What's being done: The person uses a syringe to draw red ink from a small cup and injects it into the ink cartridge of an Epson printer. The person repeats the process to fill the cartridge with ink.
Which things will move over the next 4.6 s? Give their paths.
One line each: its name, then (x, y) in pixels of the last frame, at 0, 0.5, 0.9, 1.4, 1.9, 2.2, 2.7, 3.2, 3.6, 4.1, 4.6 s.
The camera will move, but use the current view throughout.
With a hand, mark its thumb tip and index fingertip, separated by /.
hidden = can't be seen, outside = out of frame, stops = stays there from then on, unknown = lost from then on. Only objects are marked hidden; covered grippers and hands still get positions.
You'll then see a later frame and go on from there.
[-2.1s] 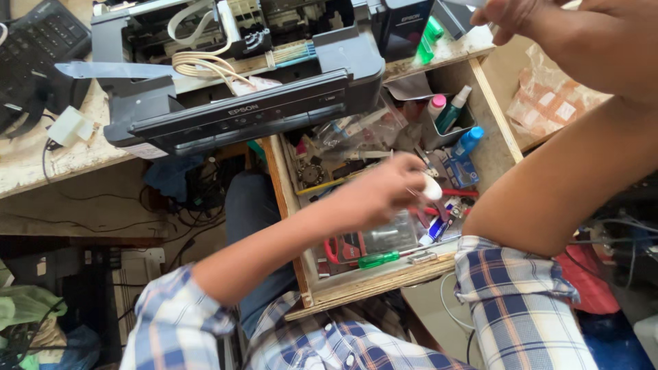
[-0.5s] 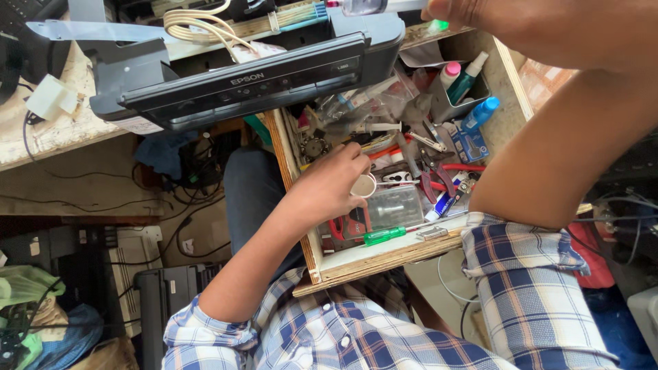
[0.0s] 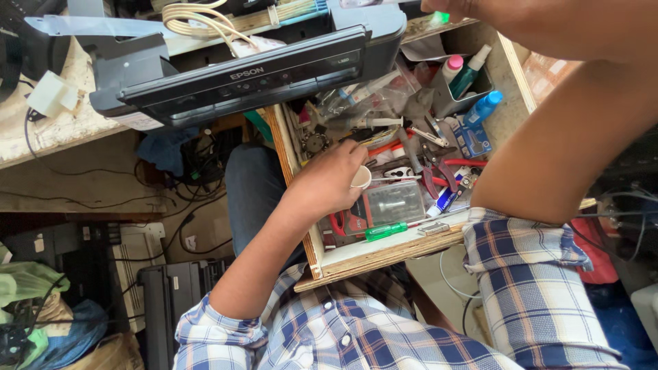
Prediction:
clear plastic syringe: hidden outside (384, 59) (366, 61) (358, 77) (368, 77) (383, 79) (396, 77) stops
small red paper cup: (360, 177) (365, 156) (341, 125) (345, 107) (347, 117) (349, 120) (365, 146) (353, 173) (349, 171) hidden hidden
left hand: (357, 189)/(357, 166) (374, 175)/(368, 142) (349, 147)/(331, 98) (356, 127)/(337, 87) (359, 136)/(341, 97) (358, 140)/(345, 100) (363, 168)/(369, 130) (338, 188)/(354, 160) (334, 189)/(348, 163) (344, 188)/(351, 163) (360, 188)/(366, 154)

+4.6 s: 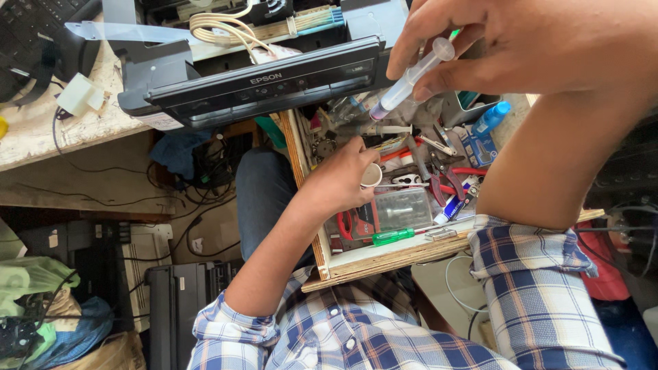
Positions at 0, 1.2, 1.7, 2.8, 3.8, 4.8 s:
clear plastic syringe: (410, 81) (412, 76) (403, 79) (359, 102) (343, 118) (346, 122)
small red paper cup: (370, 176) (371, 169) (371, 147) (346, 136) stops
left hand: (370, 192)/(376, 158) (377, 182)/(380, 154) (383, 166)/(378, 106) (371, 149)/(346, 89) stops
right hand: (419, 98)/(402, 70) (419, 94)/(401, 64) (421, 84)/(395, 62) (362, 118)/(355, 97) (348, 112)/(343, 108) (354, 117)/(345, 109)

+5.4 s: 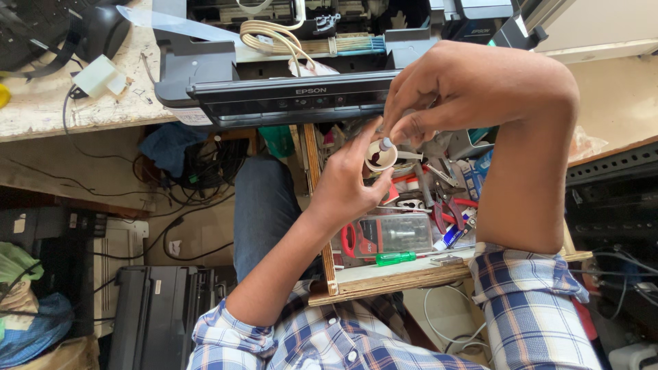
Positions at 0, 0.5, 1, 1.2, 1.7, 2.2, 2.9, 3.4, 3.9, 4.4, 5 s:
clear plastic syringe: (388, 143) (387, 144) (389, 144) (390, 143) (391, 143) (396, 140) (395, 121) (400, 119) (384, 104) (375, 25) outside
small red paper cup: (380, 155) (380, 156) (381, 155) (381, 155) (381, 155) (380, 156) (381, 156) (379, 156) (329, 159) (89, 102) (109, 90)
left hand: (393, 170)/(380, 117) (392, 171)/(380, 117) (393, 171)/(380, 118) (393, 171)/(381, 117) (393, 171)/(380, 117) (393, 171)/(380, 117) (393, 171)/(382, 116) (393, 171)/(379, 116) (331, 177)/(309, 116) (99, 107)/(32, 51) (101, 78)/(34, 20)
right hand: (400, 142)/(388, 130) (401, 145)/(389, 131) (399, 147)/(387, 128) (398, 147)/(387, 128) (398, 147)/(389, 129) (403, 146)/(383, 127) (407, 123)/(387, 108) (412, 122)/(397, 110) (409, 104)/(392, 90) (422, 16)/outside outside

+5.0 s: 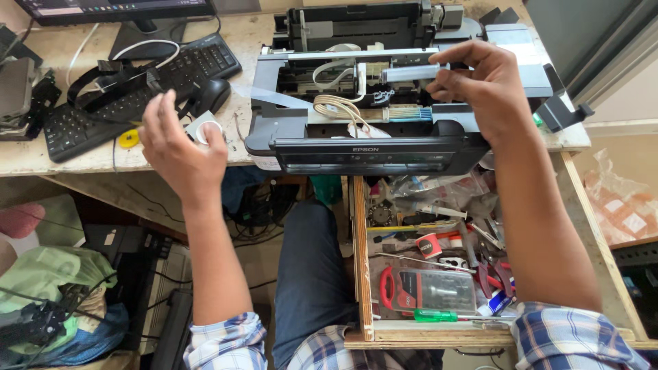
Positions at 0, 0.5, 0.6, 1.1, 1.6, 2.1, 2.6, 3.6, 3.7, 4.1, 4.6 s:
clear plastic syringe: (413, 74) (433, 48) (429, 53) (429, 52) (428, 51) (428, 52) (431, 46) (419, 66) (420, 67) (419, 70) (413, 73)
translucent ink cartridge with red ink: (369, 132) (369, 132) (369, 132) (378, 122) (374, 124) (373, 123) (380, 92) (362, 74) stops
left hand: (209, 126)/(179, 88) (363, 104)/(364, 102) (364, 105)/(359, 98) (358, 82)/(351, 85) (360, 90)/(355, 81) (364, 119)/(372, 113) (376, 91)/(368, 83) (354, 57)/(351, 59) (355, 58)/(352, 59) (354, 63)/(352, 60) (350, 65)/(346, 58)
right hand: (438, 72)/(438, 59) (457, 48)/(458, 43) (455, 51)/(455, 46) (453, 51)/(453, 45) (451, 51)/(451, 46) (451, 52)/(451, 47) (457, 48)/(452, 35) (450, 54)/(439, 48) (449, 54)/(438, 48) (425, 72)/(428, 56) (420, 75)/(425, 60)

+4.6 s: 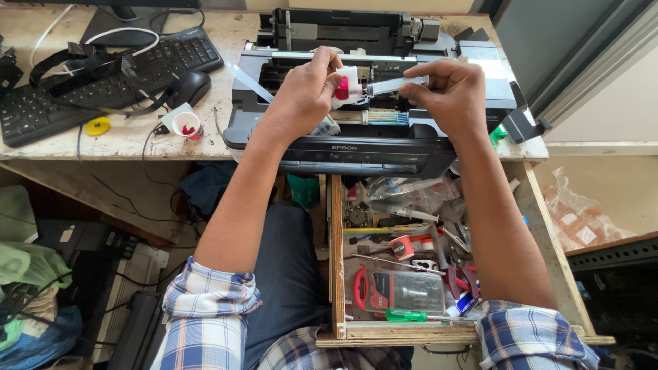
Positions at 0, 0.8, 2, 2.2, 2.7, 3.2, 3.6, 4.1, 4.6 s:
clear plastic syringe: (396, 85) (390, 86) (381, 90) stops
left hand: (337, 74)/(334, 67) (338, 63)/(337, 66) (325, 58)/(337, 63) (324, 59)/(337, 63) stops

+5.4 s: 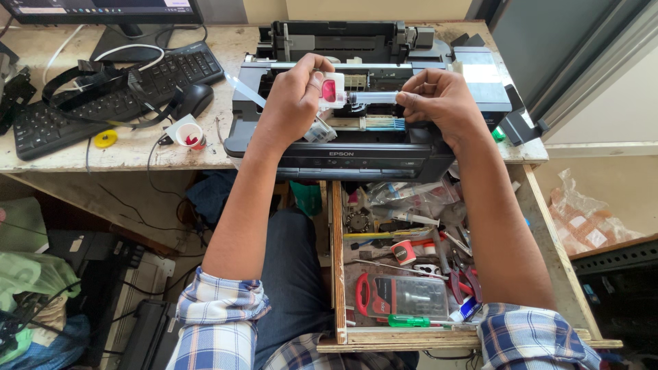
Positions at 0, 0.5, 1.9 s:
clear plastic syringe: (375, 98) (371, 100) (362, 101)
left hand: (318, 71)/(329, 71) (315, 62)/(329, 62) (308, 58)/(325, 60)
right hand: (399, 95)/(406, 93) (389, 106)/(395, 101) (380, 111)/(386, 102)

